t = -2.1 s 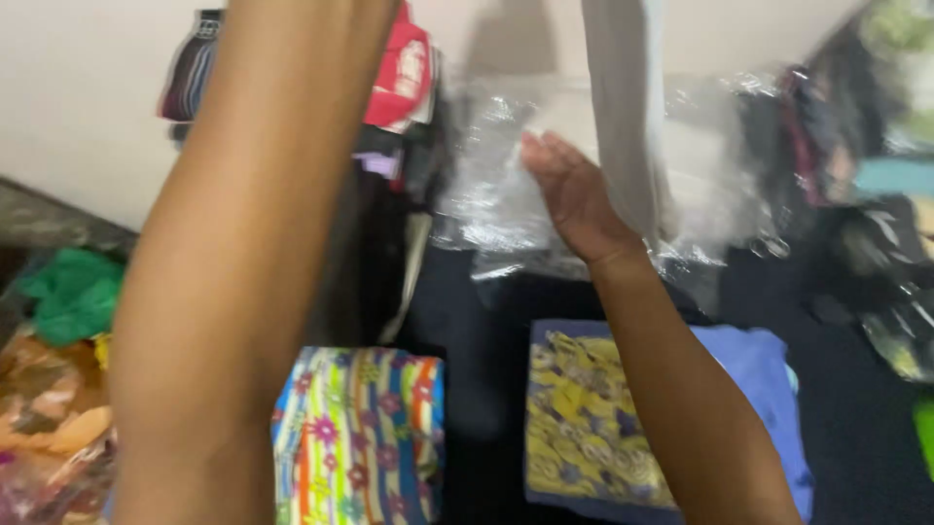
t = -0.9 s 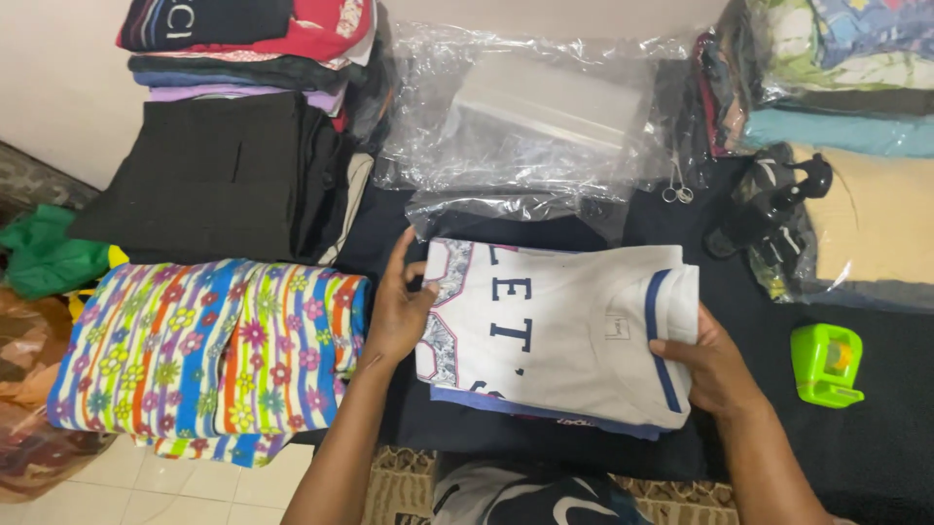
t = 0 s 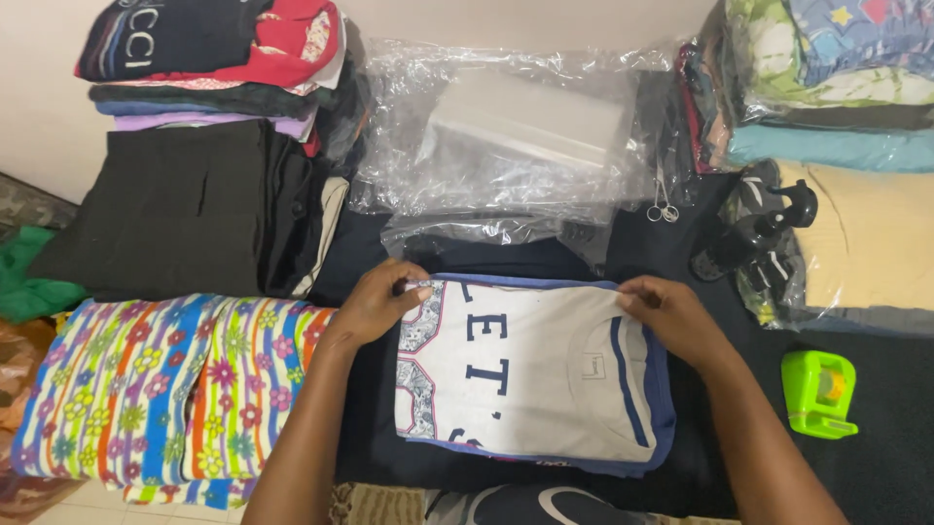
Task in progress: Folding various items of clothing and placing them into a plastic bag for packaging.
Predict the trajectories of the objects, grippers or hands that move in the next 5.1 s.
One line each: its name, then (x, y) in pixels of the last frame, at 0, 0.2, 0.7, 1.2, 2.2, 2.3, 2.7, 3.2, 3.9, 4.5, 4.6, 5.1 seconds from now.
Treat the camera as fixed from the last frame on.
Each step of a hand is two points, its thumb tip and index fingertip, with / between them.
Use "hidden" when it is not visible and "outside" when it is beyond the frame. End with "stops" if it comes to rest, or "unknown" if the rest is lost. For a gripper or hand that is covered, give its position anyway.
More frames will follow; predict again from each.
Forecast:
white T-shirt with navy lettering: (528, 370) (529, 371) (532, 370) (532, 370) (527, 368) (527, 369) (530, 366) (536, 371) (539, 373) (540, 372) (548, 375) (553, 375)
black spray bottle: (747, 236) (747, 236) (747, 236) (753, 242) (476, 286) (476, 287) (498, 289) (555, 285) (691, 293) (689, 426) (684, 429) (667, 428)
left hand: (428, 299)/(426, 281) (426, 299)/(422, 295) (468, 296)/(467, 273) (476, 303)/(477, 291) (460, 306)/(465, 306) (460, 307)/(465, 309) (467, 302)/(469, 304) (474, 295)/(473, 295) (536, 327)/(540, 314) (635, 317)/(648, 315) (632, 315)/(645, 314) (618, 309)/(627, 308)
right hand: (622, 302)/(619, 291) (638, 305)/(638, 299) (756, 276)/(793, 275) (766, 215)/(790, 182) (457, 274)/(461, 281) (454, 273)/(460, 284) (478, 276)/(485, 284) (538, 280)/(552, 282) (673, 303)/(666, 281) (678, 380)/(667, 361) (677, 372)/(665, 353) (650, 382)/(641, 362)

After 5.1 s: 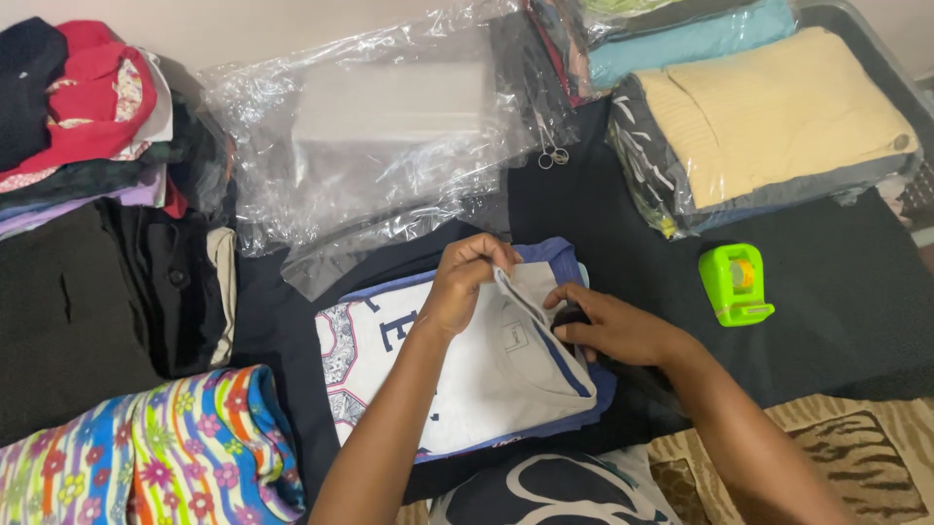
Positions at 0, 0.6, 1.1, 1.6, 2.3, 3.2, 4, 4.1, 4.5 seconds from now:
black spray bottle: (613, 357) (632, 343) (575, 471) (545, 455) (623, 470) (620, 356) (639, 181) (630, 183) (630, 183)
left hand: (499, 275)/(506, 271) (478, 432)/(478, 390) (373, 467)/(377, 443) (361, 463)/(358, 449) (371, 464)/(371, 451) (386, 432)/(378, 416) (480, 411)/(464, 342) (481, 414)/(458, 340) (449, 353)/(422, 304)
right hand: (559, 331)/(550, 313) (607, 362)/(601, 332) (454, 506)/(442, 462) (406, 509)/(398, 470) (483, 458)/(482, 419) (597, 356)/(606, 319) (641, 146)/(680, 104) (640, 154)/(695, 106) (449, 362)/(450, 294)

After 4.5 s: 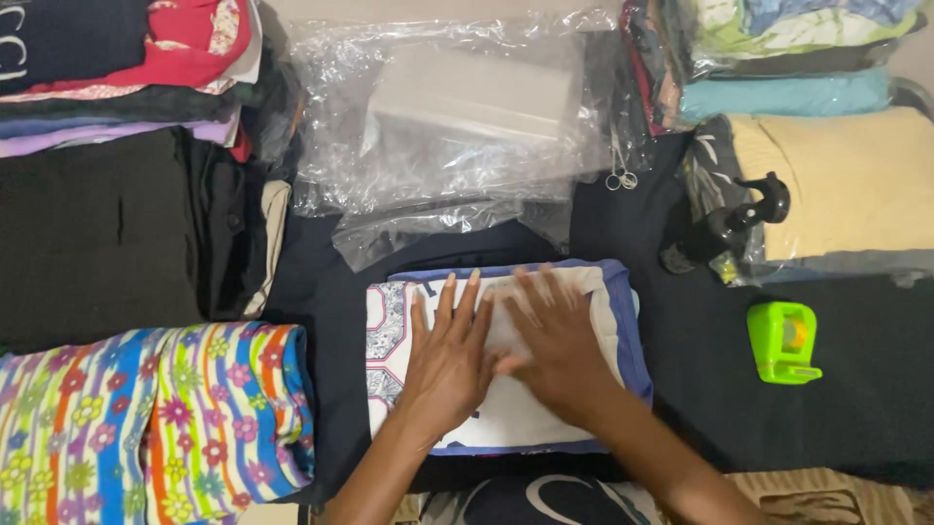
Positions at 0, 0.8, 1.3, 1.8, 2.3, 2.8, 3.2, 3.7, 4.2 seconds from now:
clear plastic bag: (460, 117) (460, 117) (460, 117) (460, 117) (465, 120) (439, 101) (447, 99) (438, 100) (463, 101)
left hand: (506, 351)/(487, 296) (441, 354)/(406, 307) (394, 378)/(359, 347) (348, 266)/(332, 242) (348, 223)/(322, 201) (361, 195)/(332, 160) (413, 147)/(413, 131) (404, 120)/(410, 118) (407, 114)/(406, 106)
right hand: (505, 361)/(518, 292) (502, 348)/(515, 287) (527, 333)/(534, 291) (597, 179)/(612, 165) (619, 124)/(618, 121) (595, 57)/(593, 57) (549, 172)/(553, 132) (588, 139)/(590, 134) (631, 178)/(636, 177)

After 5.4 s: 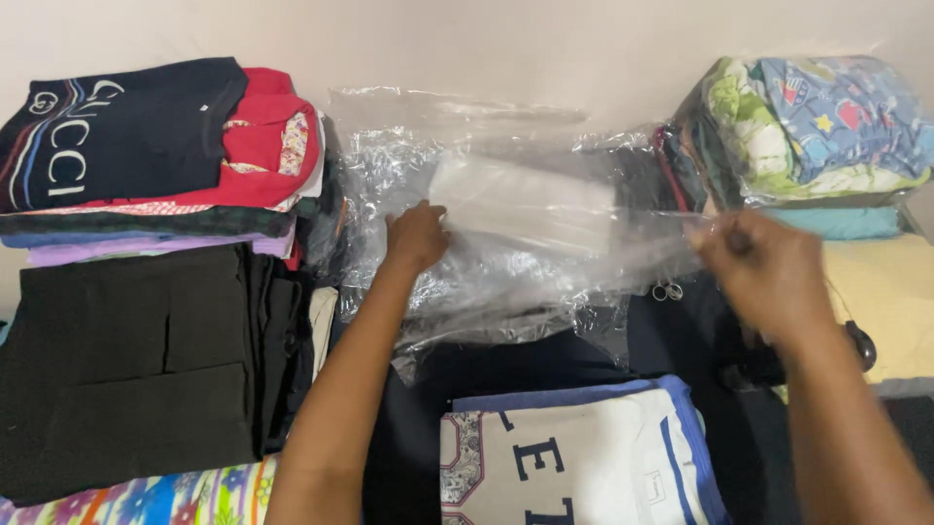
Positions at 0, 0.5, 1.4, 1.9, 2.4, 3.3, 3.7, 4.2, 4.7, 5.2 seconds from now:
clear plastic bag: (540, 241) (516, 215) (483, 179) (474, 183) stops
clear plastic bag: hidden hidden hidden (491, 241) (497, 244) (661, 237) (779, 232) (570, 314) (499, 349) (501, 355)
left hand: (443, 235)/(443, 215) (415, 214)/(427, 156) (392, 256)/(397, 249) (405, 253)/(406, 250) (447, 273)/(425, 219) (438, 242)/(417, 208) (463, 241)/(448, 202) (403, 366)/(382, 268) (403, 363)/(372, 331) (367, 419)/(365, 397)

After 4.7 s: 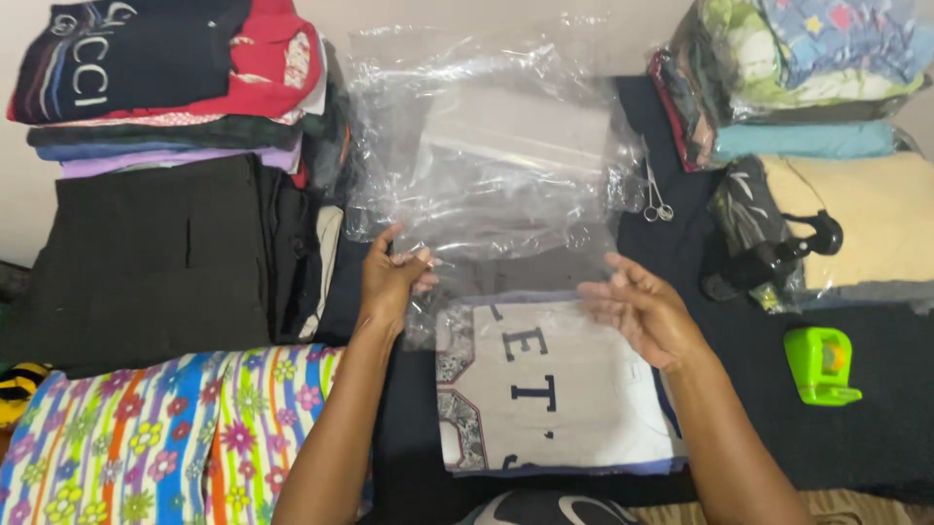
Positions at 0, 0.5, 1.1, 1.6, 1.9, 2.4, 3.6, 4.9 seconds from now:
white T-shirt with navy lettering: (552, 382) (552, 382) (561, 367) (556, 377) (634, 429) (686, 438) (662, 424) (659, 445)
stack of folded clothes with blue shirt: (560, 386) (560, 386) (566, 372) (563, 382) (639, 432) (691, 442) (661, 428) (659, 445)
clear plastic bag: (511, 248) (514, 260) (514, 260) (514, 260) (514, 260) (514, 260) (521, 264) (509, 266)
left hand: (423, 253)/(396, 230) (393, 296)/(391, 290) (474, 405)/(459, 363) (477, 396)/(470, 377) (553, 420)/(538, 367) (609, 401)/(577, 359) (553, 339)/(561, 301) (524, 280)/(521, 276)
right hand: (629, 275)/(612, 254) (658, 283)/(656, 265) (657, 349)/(654, 348) (655, 387)/(644, 375) (741, 469)/(741, 443) (861, 487)/(926, 475) (627, 352)/(628, 334) (629, 400)/(619, 336)

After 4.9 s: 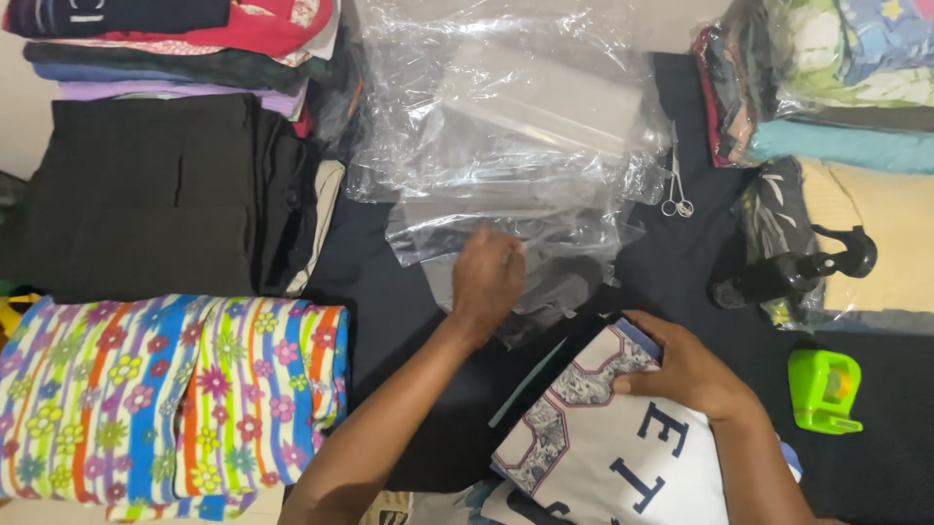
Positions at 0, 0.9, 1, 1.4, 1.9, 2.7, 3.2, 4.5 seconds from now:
white T-shirt with navy lettering: (635, 445) (617, 434) (618, 435) (626, 439) (627, 439) (617, 434) stops
stack of folded clothes with blue shirt: (635, 445) (623, 437) (624, 438) (632, 443) (633, 442) (622, 437) stops
clear plastic bag: (511, 241) (523, 247) (526, 249) (527, 255) (523, 260) (515, 263) stops
left hand: (519, 256)/(517, 252) (542, 317)/(535, 317) (547, 321)/(540, 321) (559, 338)/(549, 345) (532, 362)/(535, 362) (528, 365)/(533, 361) (488, 386)/(484, 373) (509, 391)/(496, 352)
right hand: (609, 397)/(612, 329) (568, 363)/(579, 330) (572, 364)/(583, 333) (591, 378)/(600, 341) (618, 389)/(629, 353) (621, 383)/(633, 301) (616, 383)/(629, 304) (605, 383)/(616, 319)

